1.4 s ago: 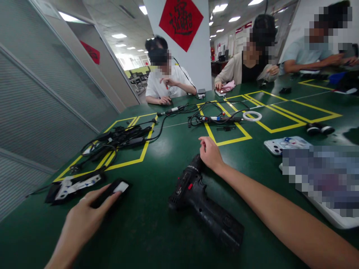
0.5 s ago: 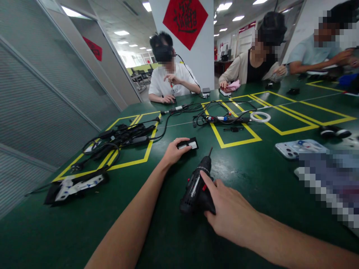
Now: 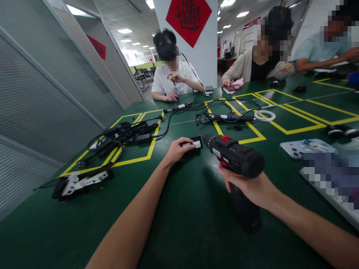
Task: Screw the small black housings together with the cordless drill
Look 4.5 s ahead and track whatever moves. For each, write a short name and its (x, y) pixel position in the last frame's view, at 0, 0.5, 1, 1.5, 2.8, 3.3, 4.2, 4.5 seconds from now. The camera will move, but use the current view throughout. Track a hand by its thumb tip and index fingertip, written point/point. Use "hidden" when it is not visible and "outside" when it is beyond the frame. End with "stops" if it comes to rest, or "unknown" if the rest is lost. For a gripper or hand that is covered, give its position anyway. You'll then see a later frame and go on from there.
black cordless drill: (237, 173) (236, 181) (236, 184) (232, 184) stops
right hand: (219, 171)/(219, 174) (219, 182)/(218, 184) (219, 186)/(217, 184) (217, 186)/(211, 172) (216, 197)/(208, 174) (216, 196)/(208, 169) (216, 195)/(214, 190) (217, 195)/(214, 190)

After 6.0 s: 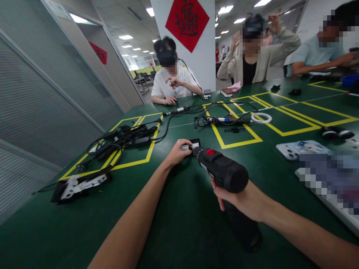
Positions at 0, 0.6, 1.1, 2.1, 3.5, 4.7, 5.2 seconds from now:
right hand: (213, 194)/(209, 180) (214, 192)/(215, 186) (214, 191)/(215, 187) (212, 189)/(212, 184) (210, 191)/(209, 184) stops

